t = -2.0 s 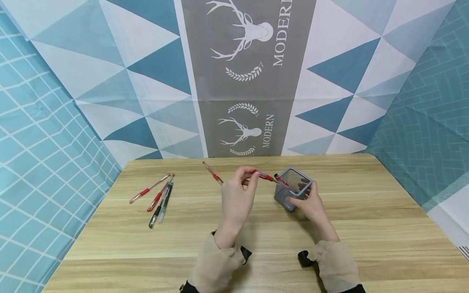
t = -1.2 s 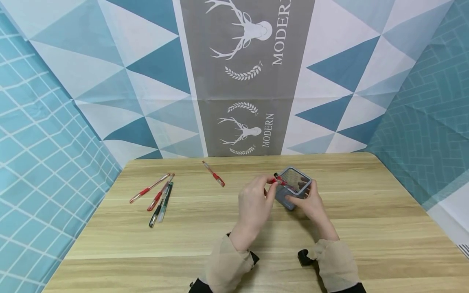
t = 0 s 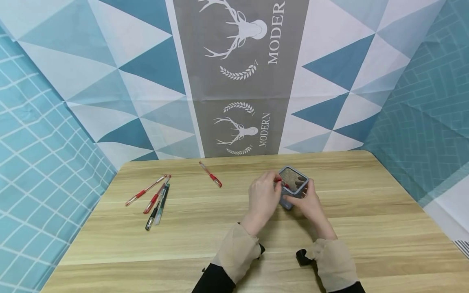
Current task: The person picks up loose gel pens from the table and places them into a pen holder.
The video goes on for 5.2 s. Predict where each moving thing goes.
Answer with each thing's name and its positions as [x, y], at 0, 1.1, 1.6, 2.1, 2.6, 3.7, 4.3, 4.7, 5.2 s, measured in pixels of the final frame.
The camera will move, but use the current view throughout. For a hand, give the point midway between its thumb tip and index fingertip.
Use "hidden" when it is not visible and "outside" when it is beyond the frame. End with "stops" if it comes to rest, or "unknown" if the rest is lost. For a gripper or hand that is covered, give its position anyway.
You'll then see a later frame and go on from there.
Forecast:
red gel pen: [210, 174] [210, 174] [206, 170] [213, 168] [224, 172] [252, 171] [279, 178] [283, 180] [288, 186]
left hand: [277, 181] [222, 177] [211, 179] [211, 185] [211, 186] [242, 161] [270, 169] [279, 173] [285, 184]

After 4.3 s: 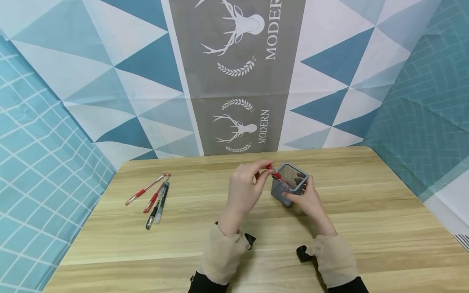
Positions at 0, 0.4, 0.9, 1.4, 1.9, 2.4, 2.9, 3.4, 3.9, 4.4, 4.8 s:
red gel pen: [278, 176] [282, 178] [287, 184] hidden hidden hidden hidden hidden hidden hidden hidden
green pen with gray cap: [163, 203] [163, 203] [163, 203] [163, 203] [163, 203] [163, 203] [163, 203] [163, 203] [166, 198] stops
left hand: [269, 167] [278, 171] [285, 181] [284, 183] [259, 166] [188, 171] [153, 197] [152, 215] [150, 215] [151, 214] [149, 208]

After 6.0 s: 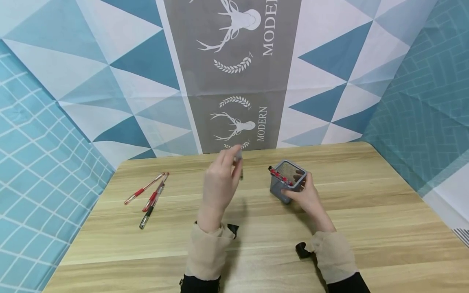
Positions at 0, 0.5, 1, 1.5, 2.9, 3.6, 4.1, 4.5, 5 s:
green pen with gray cap: [240, 164] [274, 170] [282, 175] stops
black gel pen: [152, 207] [152, 207] [152, 207] [152, 207] [152, 207] [151, 206] [151, 196] [180, 166] [258, 160]
left hand: [236, 153] [265, 162] [280, 172] [276, 176] [145, 195] [137, 222] [133, 196] [162, 161] [244, 153]

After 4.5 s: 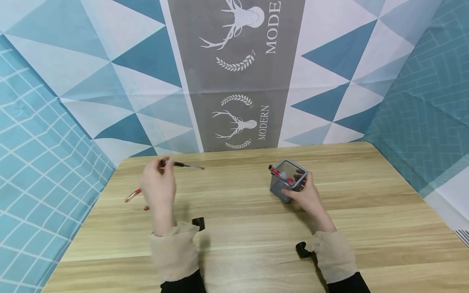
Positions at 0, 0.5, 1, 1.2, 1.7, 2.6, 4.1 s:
black gel pen: [182, 164] [260, 159] [274, 168] [278, 170] stops
red gel pen: [147, 208] [147, 208] [147, 208] [147, 208] [147, 208] [159, 189] [163, 177]
left hand: [164, 159] [246, 152] [260, 156] [261, 160] [226, 158] [138, 201] [146, 177]

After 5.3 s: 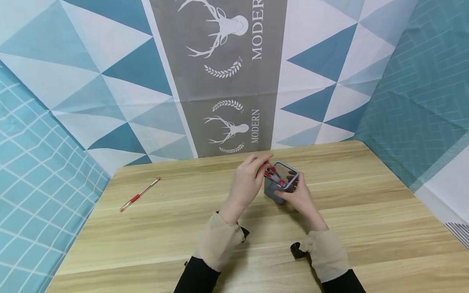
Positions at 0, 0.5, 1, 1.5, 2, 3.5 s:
red gel pen: [141, 194] [141, 194] [141, 194] [145, 190] [147, 194] [277, 169]
left hand: [268, 160] [271, 171] [187, 167] [131, 198] [131, 209] [268, 154]

